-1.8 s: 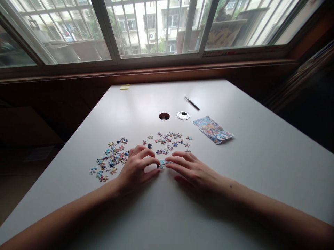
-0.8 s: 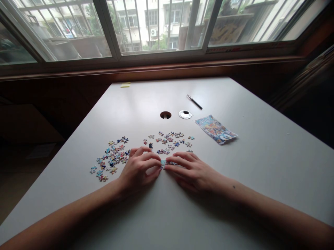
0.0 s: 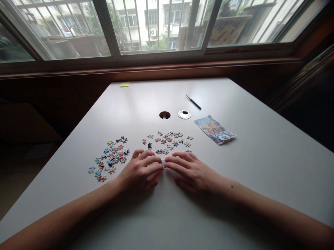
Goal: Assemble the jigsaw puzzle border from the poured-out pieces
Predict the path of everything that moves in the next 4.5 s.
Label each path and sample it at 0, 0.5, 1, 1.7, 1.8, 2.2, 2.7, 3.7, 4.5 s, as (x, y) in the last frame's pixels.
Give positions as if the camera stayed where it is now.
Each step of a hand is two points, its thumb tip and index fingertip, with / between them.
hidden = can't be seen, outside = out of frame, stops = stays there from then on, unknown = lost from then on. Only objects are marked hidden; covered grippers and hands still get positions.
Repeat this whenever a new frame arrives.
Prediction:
left hand: (157, 171)/(164, 169) (158, 171)/(163, 170) (158, 171)/(163, 170) (157, 172)/(163, 172) (157, 172)/(163, 172) (157, 171)/(163, 171) (158, 171)/(164, 171) (158, 171)/(164, 171) (155, 164)/(158, 162)
right hand: (177, 179)/(165, 166) (177, 179)/(164, 167) (177, 179)/(166, 168) (168, 150)/(165, 147) (168, 148)/(165, 149) (169, 150)/(168, 149) (170, 149)/(168, 148) (173, 152)/(170, 150) (171, 146)/(167, 144)

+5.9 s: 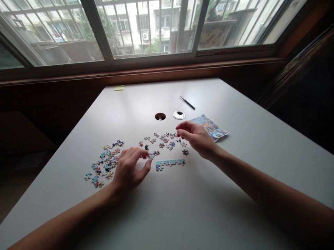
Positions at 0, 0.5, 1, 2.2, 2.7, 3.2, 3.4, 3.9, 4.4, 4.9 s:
multicolored jigsaw edge piece: (151, 157) (160, 172) (160, 173) (161, 172) (160, 172) (160, 173) (160, 173) (160, 173) (160, 173) hidden
left hand: (148, 159)/(148, 158) (156, 174)/(158, 171) (157, 174)/(157, 172) (156, 174)/(158, 174) (156, 174)/(159, 174) (156, 175)/(160, 174) (156, 175)/(161, 174) (156, 174)/(159, 174) (156, 173)/(161, 172) (156, 173)/(160, 171)
right hand: (177, 131)/(176, 130) (166, 166)/(163, 166) (164, 171)/(163, 168) stops

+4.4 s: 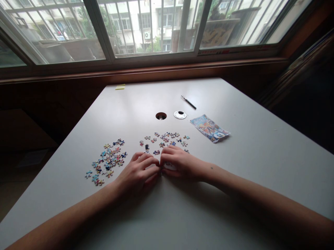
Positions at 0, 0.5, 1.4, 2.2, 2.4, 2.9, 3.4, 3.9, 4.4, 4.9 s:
right hand: (164, 170)/(163, 167) (165, 170)/(163, 167) (164, 169)/(163, 167) (164, 170)/(164, 167) (165, 165)/(163, 163) (186, 139)/(186, 138) (183, 141)/(183, 140) (184, 137)/(183, 137) (187, 135)/(185, 136) (183, 145)/(185, 143)

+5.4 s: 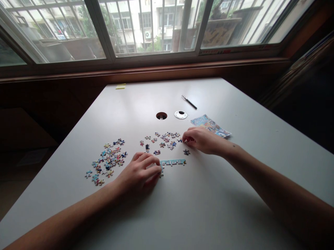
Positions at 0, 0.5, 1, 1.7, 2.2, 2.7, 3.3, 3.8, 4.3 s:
greenish jigsaw piece: (185, 142) (185, 142) (180, 149) (177, 150) (177, 150) (178, 150) (179, 151) stops
right hand: (188, 141)/(183, 143) (189, 142)/(183, 143) (179, 156)/(180, 150) (180, 153)/(172, 150) (181, 153)/(171, 149) (181, 152)/(171, 150) (180, 160)/(176, 152) (180, 162)/(184, 150) (179, 161)/(179, 152)

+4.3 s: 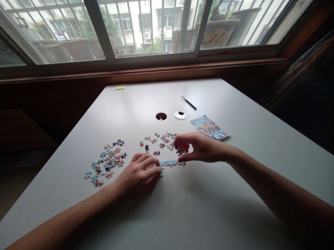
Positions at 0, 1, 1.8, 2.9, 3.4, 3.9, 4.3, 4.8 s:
greenish jigsaw piece: (180, 152) (180, 153) (178, 153) (182, 154) (179, 146) (186, 143) stops
right hand: (179, 162)/(178, 152) (180, 162)/(178, 153) (179, 160)/(174, 154) (180, 164)/(184, 153) (180, 150)/(172, 149) (188, 141)/(184, 140) stops

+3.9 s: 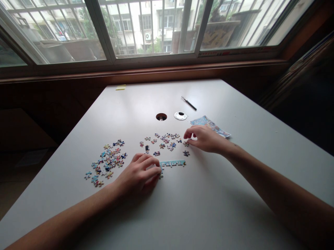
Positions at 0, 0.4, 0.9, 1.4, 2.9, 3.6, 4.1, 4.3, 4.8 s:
greenish jigsaw piece: (186, 144) (187, 146) (187, 144) (186, 144) (180, 149) stops

